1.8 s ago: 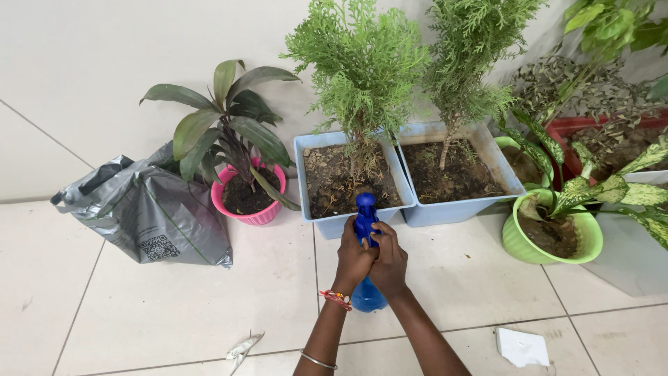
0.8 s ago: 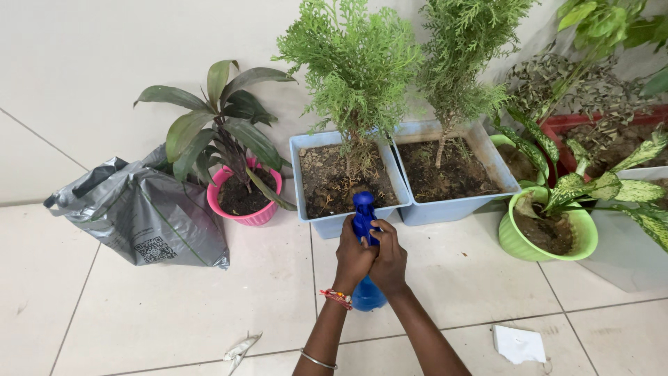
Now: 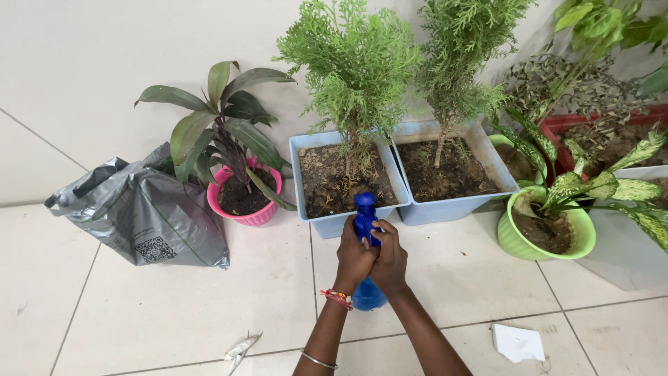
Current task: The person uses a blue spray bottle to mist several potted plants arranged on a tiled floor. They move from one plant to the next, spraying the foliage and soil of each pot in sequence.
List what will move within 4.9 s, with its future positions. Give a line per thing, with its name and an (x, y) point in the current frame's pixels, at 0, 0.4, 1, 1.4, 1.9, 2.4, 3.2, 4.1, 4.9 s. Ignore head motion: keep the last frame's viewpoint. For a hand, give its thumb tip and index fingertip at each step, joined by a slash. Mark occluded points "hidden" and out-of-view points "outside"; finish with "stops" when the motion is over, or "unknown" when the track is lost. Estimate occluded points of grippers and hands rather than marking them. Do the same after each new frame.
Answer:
blue spray bottle: (367, 249) (367, 249) (367, 249) (366, 249) (366, 249) (365, 248) (365, 248) (362, 246) (466, 261)
left hand: (376, 244)/(358, 214) (373, 243)/(357, 214) (373, 242)/(357, 214) (372, 243)/(356, 214) (372, 244)/(355, 214) (372, 245)/(355, 213) (373, 243)/(355, 214) (370, 244)/(354, 213) (475, 261)/(459, 224)
right hand: (363, 239)/(376, 232) (363, 239)/(375, 231) (363, 238)/(375, 232) (362, 238)/(374, 231) (362, 237)/(373, 232) (362, 238)/(373, 233) (362, 239)/(372, 228) (360, 239)/(371, 230) (464, 252)/(481, 240)

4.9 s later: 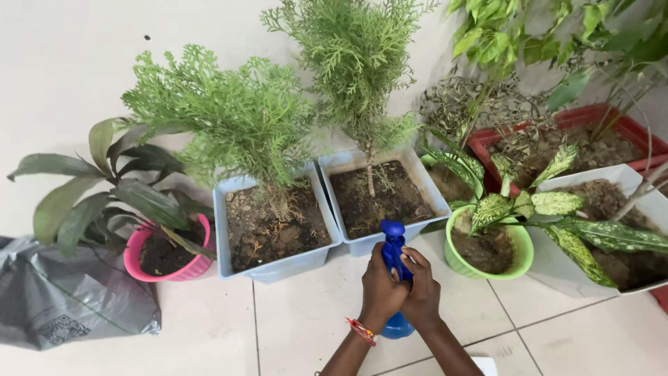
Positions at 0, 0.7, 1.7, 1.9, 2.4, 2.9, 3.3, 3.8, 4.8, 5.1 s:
blue spray bottle: (395, 277) (422, 249) (414, 246) stops
left hand: (403, 274)/(384, 240) (431, 245)/(410, 214) (422, 244)/(399, 212) stops
right hand: (391, 268)/(402, 254) (419, 236)/(431, 230) (410, 234)/(421, 230) stops

